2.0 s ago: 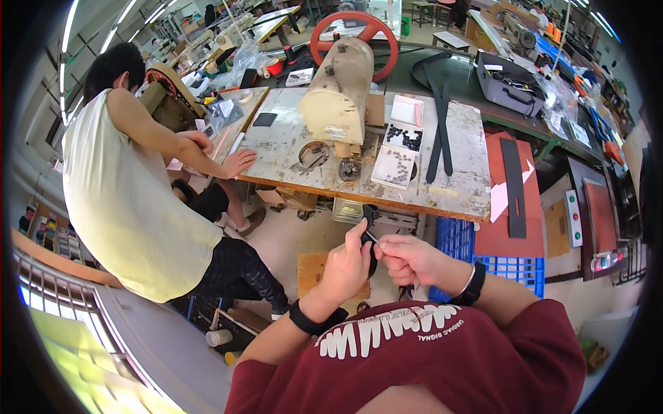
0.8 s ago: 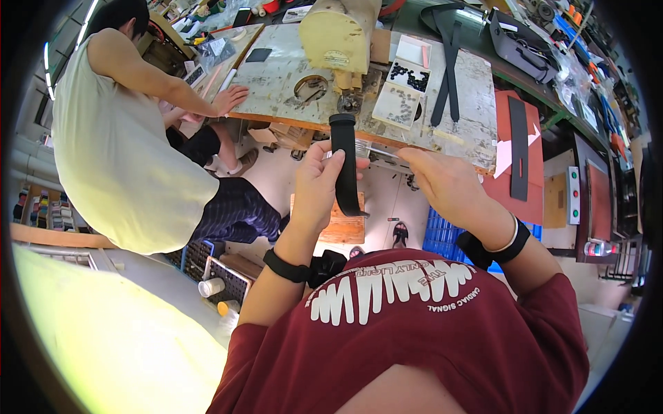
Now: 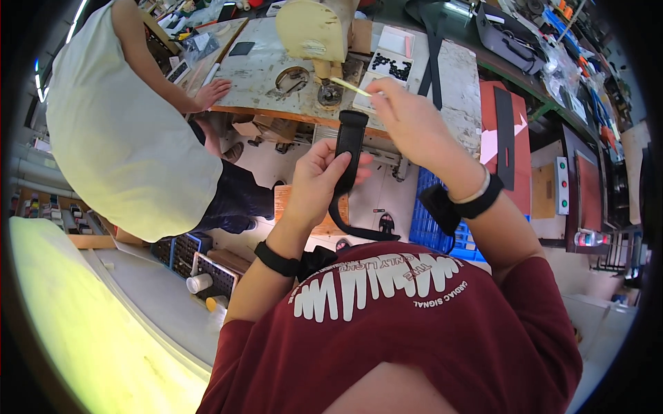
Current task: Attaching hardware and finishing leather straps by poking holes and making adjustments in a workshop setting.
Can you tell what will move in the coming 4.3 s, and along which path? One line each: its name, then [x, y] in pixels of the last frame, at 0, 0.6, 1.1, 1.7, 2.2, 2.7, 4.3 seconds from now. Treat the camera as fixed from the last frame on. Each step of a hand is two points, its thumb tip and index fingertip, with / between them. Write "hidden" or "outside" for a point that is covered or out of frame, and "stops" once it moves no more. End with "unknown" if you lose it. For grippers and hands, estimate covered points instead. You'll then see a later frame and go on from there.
black leather strap with clasp: [345, 171] [344, 164] [340, 160] [335, 154] [322, 152] [351, 159] [328, 114]
thin metal awl: [354, 89] [363, 148] [366, 138] [371, 141] [383, 167] [387, 168] [353, 154]
left hand: [348, 155]/[352, 148] [345, 146]/[344, 139] [336, 136]/[335, 132] [310, 116]/[322, 115] [263, 127]/[283, 123] [336, 159]/[341, 162] [341, 161]/[338, 154]
right hand: [370, 103]/[375, 100] [396, 169]/[381, 148] [394, 158]/[386, 143] [372, 156]/[371, 153] [390, 181]/[389, 178] [388, 180]/[387, 179] [374, 164]/[370, 155]

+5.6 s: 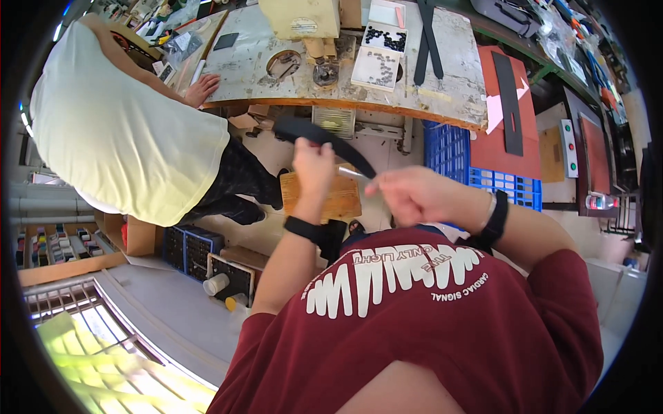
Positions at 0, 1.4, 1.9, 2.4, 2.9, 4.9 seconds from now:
black leather strap with clasp: [326, 140] [449, 161] [450, 137] [460, 132] [468, 162] [504, 195]
thin metal awl: [355, 175] [471, 182] [477, 146] [466, 163] [464, 166] [576, 167]
left hand: [332, 142]/[322, 139] [448, 130]/[439, 104] [455, 147]/[449, 128] [440, 158]/[452, 134] [452, 178]/[468, 157] [390, 264]/[398, 257]
right hand: [389, 173]/[383, 177] [483, 198]/[482, 177] [499, 171]/[498, 152] [476, 166]/[463, 170] [471, 177]/[471, 171] [594, 129]/[582, 120]

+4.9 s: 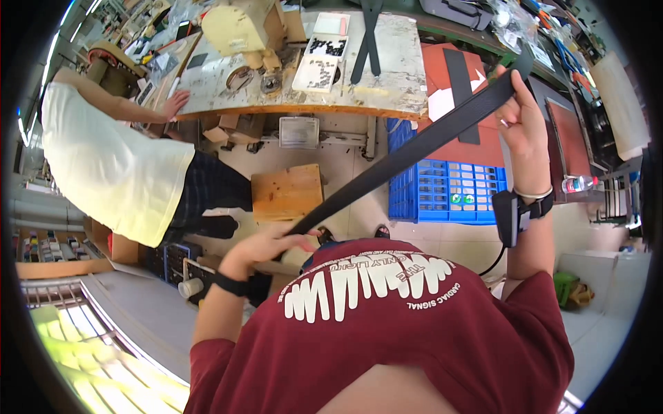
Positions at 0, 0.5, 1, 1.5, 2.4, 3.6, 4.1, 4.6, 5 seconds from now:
black leather strap with clasp: [404, 157] [298, 177] [288, 172] [302, 182] [289, 187] [296, 162] [307, 150] [316, 160] [315, 148]
thin metal awl: [503, 120] [444, 126] [370, 139] [308, 143] [272, 100] [309, 148] [321, 149] [328, 156] [340, 145]
left hand: [305, 241]/[315, 235] [184, 192]/[183, 188] [245, 149]/[248, 159] [280, 161]/[279, 161] [284, 161]/[299, 160] [294, 146]/[294, 139] [305, 154]/[303, 143] [315, 169]/[314, 158] [312, 155]/[311, 143]
right hand: [515, 72]/[498, 67] [452, 137]/[449, 149] [373, 163]/[368, 147] [303, 174]/[314, 169] [280, 137]/[287, 133] [350, 163]/[322, 146] [363, 164]/[329, 148] [353, 166]/[337, 155] [362, 157]/[339, 142]

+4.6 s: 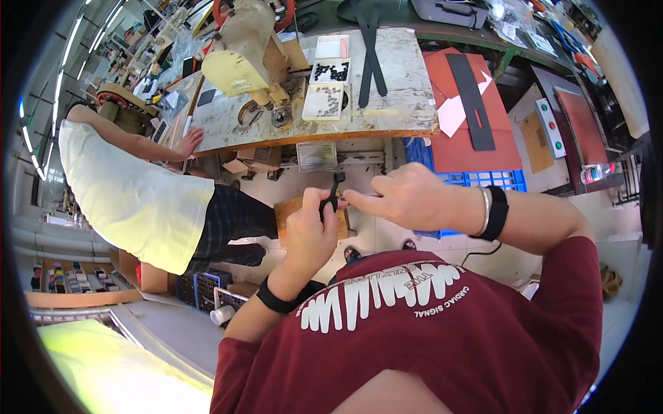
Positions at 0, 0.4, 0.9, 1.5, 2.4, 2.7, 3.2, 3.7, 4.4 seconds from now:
black leather strap with clasp: [330, 199] [329, 187] [357, 179] [338, 199] [343, 218] [348, 201] [340, 204] [334, 210] [333, 224]
thin metal awl: [341, 195] [352, 184] [382, 189] hidden hidden [369, 203] [366, 201] [352, 184] [327, 169]
left hand: [330, 207]/[329, 197] [326, 195]/[324, 183] [337, 189]/[334, 189] [324, 208]/[313, 210] [345, 238]/[346, 227] [347, 226]/[350, 213] [352, 213]/[338, 191] [339, 206]/[332, 196] [330, 208]/[332, 204]
right hand: [367, 202]/[350, 193] [374, 193]/[350, 182] [394, 195]/[380, 190] [380, 202]/[368, 202] [390, 212]/[379, 209] [385, 207]/[374, 207] [377, 197]/[364, 202] [367, 191]/[358, 194] [336, 190]/[342, 194]

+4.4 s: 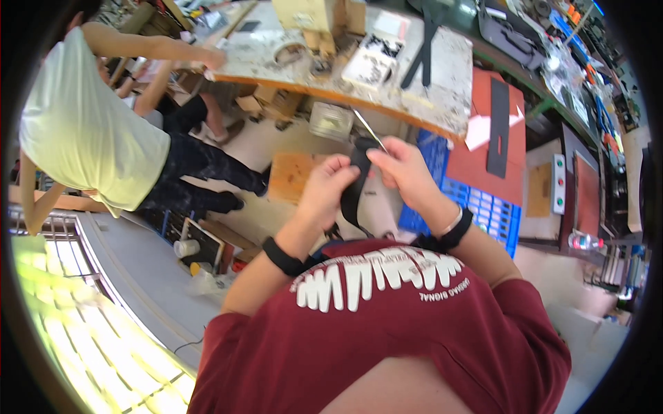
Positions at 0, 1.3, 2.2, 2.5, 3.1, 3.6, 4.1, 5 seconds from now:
black leather strap with clasp: [354, 186] [354, 166] [359, 181] [358, 166] [320, 131] [318, 143] [336, 140] [360, 120]
thin metal awl: [370, 130] [371, 121] [382, 125] [378, 121] [367, 123] [343, 135] [349, 147] [361, 114]
left hand: [356, 170]/[359, 167] [359, 166]/[359, 168] [365, 173]/[368, 180] [365, 165]/[364, 168] [327, 140]/[323, 126] [326, 151]/[324, 131] [329, 149]/[331, 138] [354, 131]/[348, 98]
right hand: [372, 153]/[375, 160] [365, 151]/[376, 154] [378, 153]/[384, 155] [378, 148]/[383, 149] [408, 141]/[390, 120] [384, 153]/[362, 134] [374, 156]/[361, 155] [377, 129]/[380, 124]

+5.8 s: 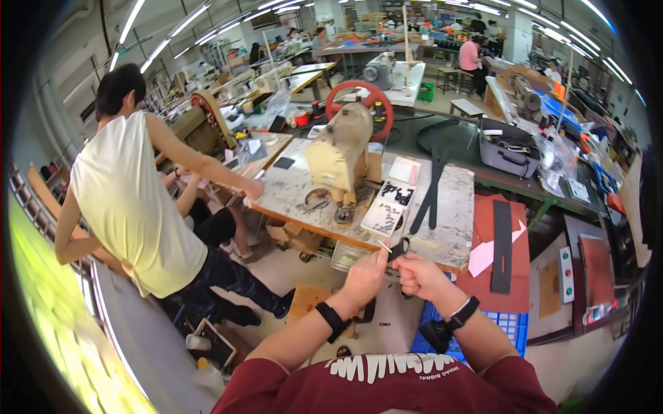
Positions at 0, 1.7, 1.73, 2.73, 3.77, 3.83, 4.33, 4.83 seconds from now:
black leather strap with clasp: [392, 256] [385, 294] [385, 296] [386, 286] [342, 268] [344, 267] [346, 285] [339, 285]
thin metal awl: [387, 249] [382, 294] [381, 295] [390, 273] [391, 253] [393, 246] [357, 219] [358, 240]
left hand: [380, 263]/[381, 242] [383, 293]/[387, 292] [384, 294]/[387, 295] [392, 285]/[392, 281] [349, 266]/[346, 259] [349, 267]/[346, 259] [354, 285]/[358, 271] [341, 283]/[340, 266]
right hand: [400, 260]/[398, 265] [414, 290]/[411, 284] [414, 292]/[411, 285] [400, 285]/[392, 275] [404, 267]/[400, 254] [395, 262]/[393, 249] [359, 238]/[350, 237] [352, 252]/[359, 241]

